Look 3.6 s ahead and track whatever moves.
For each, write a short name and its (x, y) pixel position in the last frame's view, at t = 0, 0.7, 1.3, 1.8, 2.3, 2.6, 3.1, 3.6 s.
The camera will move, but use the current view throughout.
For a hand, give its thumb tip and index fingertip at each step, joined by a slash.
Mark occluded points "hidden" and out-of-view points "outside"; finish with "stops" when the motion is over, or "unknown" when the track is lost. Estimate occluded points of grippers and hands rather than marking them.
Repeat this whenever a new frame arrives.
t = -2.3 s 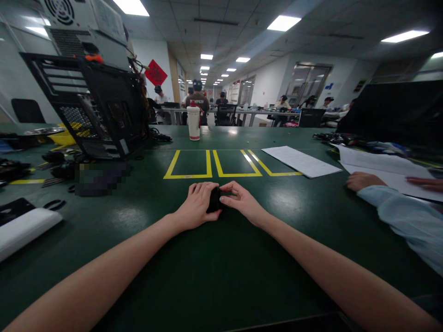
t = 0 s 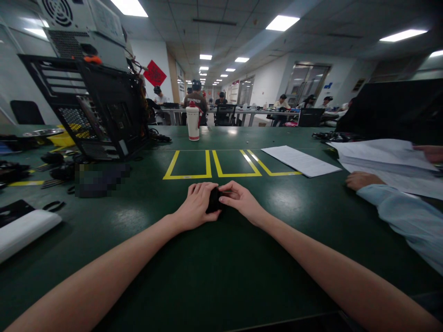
small rounded black device: (214, 199) (214, 200) (213, 199) (214, 199) (214, 199) (215, 196) (210, 193) (232, 208)
left hand: (219, 211)/(220, 187) (219, 211)/(219, 187) (218, 211)/(219, 187) (218, 212)/(219, 188) (218, 211)/(219, 188) (218, 206)/(218, 181) (220, 202)/(215, 181) (236, 226)/(245, 199)
right hand: (221, 201)/(220, 190) (221, 201)/(220, 187) (221, 204)/(219, 189) (222, 202)/(220, 189) (222, 204)/(220, 188) (225, 201)/(221, 187) (229, 206)/(224, 190) (236, 221)/(233, 194)

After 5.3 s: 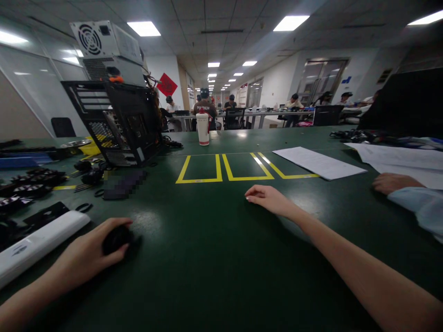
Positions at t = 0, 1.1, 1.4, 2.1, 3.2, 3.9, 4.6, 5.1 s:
right hand: (249, 198)/(246, 196) (227, 198)/(226, 188) stops

